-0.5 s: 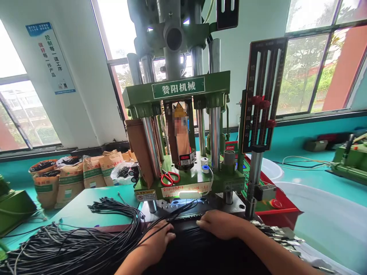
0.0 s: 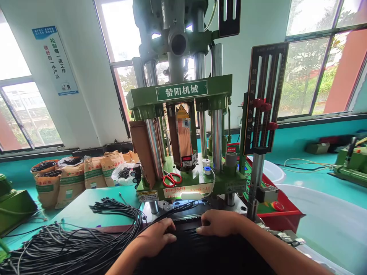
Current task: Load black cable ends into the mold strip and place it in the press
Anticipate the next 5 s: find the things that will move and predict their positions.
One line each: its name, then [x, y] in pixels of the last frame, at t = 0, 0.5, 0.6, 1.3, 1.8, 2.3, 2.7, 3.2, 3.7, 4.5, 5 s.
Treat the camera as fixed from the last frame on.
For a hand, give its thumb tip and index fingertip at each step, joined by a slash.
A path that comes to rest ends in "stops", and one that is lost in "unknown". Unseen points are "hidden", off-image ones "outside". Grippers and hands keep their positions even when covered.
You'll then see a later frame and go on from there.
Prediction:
large bundle of black cables: [189, 244] [195, 245] [195, 244] [192, 246] [187, 245] [185, 247] [180, 248] [181, 250] [186, 249] [182, 248] [181, 245]
left hand: [173, 239]/[176, 233] [171, 233]/[175, 224] [170, 232]/[174, 221] [171, 263]/[178, 234] outside/[168, 251] outside/[169, 256] [164, 256]/[168, 255] [174, 264]/[175, 254] [175, 267]/[175, 252] [166, 265]/[169, 256] [162, 262]/[169, 249]
right hand: [199, 232]/[204, 232] [215, 236]/[224, 233] [218, 240]/[222, 229] outside/[202, 238] [215, 268]/[200, 240] [201, 251]/[200, 255] [190, 269]/[188, 253] [189, 252]/[188, 251] [200, 259]/[198, 252] [196, 262]/[194, 249] [193, 248]/[193, 245]

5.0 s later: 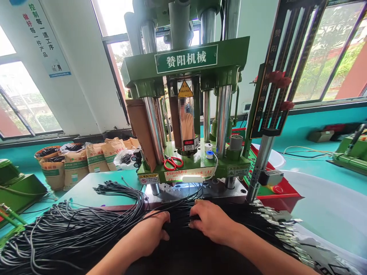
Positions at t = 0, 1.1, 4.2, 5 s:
metal mold strip: hidden hidden [233, 230] [225, 227]
large bundle of black cables: [181, 222] [181, 221] [205, 219] [205, 219]
left hand: [162, 237]/[169, 226] [164, 235]/[167, 237] [238, 250]/[230, 258] [243, 254]/[236, 268]
right hand: [192, 225]/[192, 222] [194, 229]/[193, 227] [243, 234]/[228, 227] [237, 241]/[226, 226]

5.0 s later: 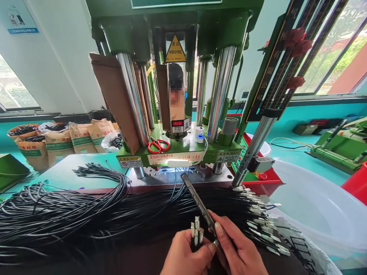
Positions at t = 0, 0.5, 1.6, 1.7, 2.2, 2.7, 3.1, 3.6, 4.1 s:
metal mold strip: [205, 213] [211, 218] [214, 218] [213, 218] [210, 219] [209, 221] [215, 222] stops
small bunch of black cables with metal plugs: [197, 234] [196, 229] [182, 220] [183, 219] [197, 229] [195, 229] [187, 220] [196, 227] [196, 230]
left hand: [220, 239]/[211, 252] [213, 235]/[207, 238] [204, 227]/[200, 229] [199, 225]/[197, 224] [213, 230]/[205, 242] [214, 233]/[205, 243] [199, 222]/[198, 223] [201, 225]/[200, 235] [192, 220]/[192, 221]
right hand: [215, 227]/[207, 212] [220, 225]/[209, 215] [223, 227]/[211, 216] [223, 227]/[210, 218] [222, 230]/[209, 218] [220, 233]/[207, 221] [226, 231]/[213, 222] [222, 233]/[208, 224] [225, 233]/[211, 225]

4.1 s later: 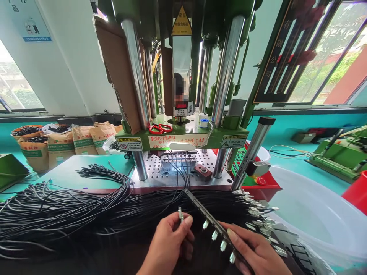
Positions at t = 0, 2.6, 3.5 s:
metal mold strip: [214, 223] hidden [208, 229]
small bunch of black cables with metal plugs: [198, 228] [205, 235] [204, 236]
left hand: [194, 217]/[193, 221] [194, 216]/[194, 233] [199, 228]/[191, 239]

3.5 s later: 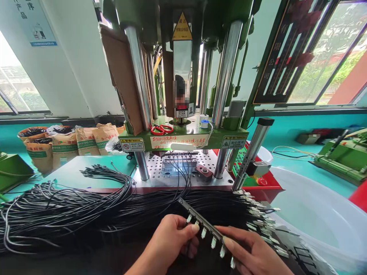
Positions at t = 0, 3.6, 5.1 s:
metal mold strip: [209, 228] hidden [179, 158]
small bunch of black cables with metal plugs: [204, 234] hidden [180, 171]
right hand: [223, 239]/[210, 235] [186, 179]/[188, 183] [189, 146]/[190, 144]

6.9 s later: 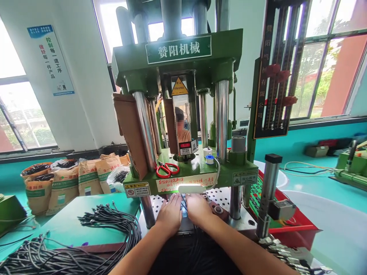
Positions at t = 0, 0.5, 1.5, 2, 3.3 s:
small bunch of black cables with metal plugs: [185, 212] [185, 213] [184, 212] [198, 227] [196, 230]
left hand: [180, 210]/[182, 198] [180, 215]/[184, 197] [177, 214]/[183, 197] [198, 207]/[200, 195] [189, 207]/[187, 195]
right hand: [185, 204]/[186, 199] [184, 204]/[186, 201] [184, 201]/[186, 200] [197, 200]/[198, 198] [192, 202]/[190, 194]

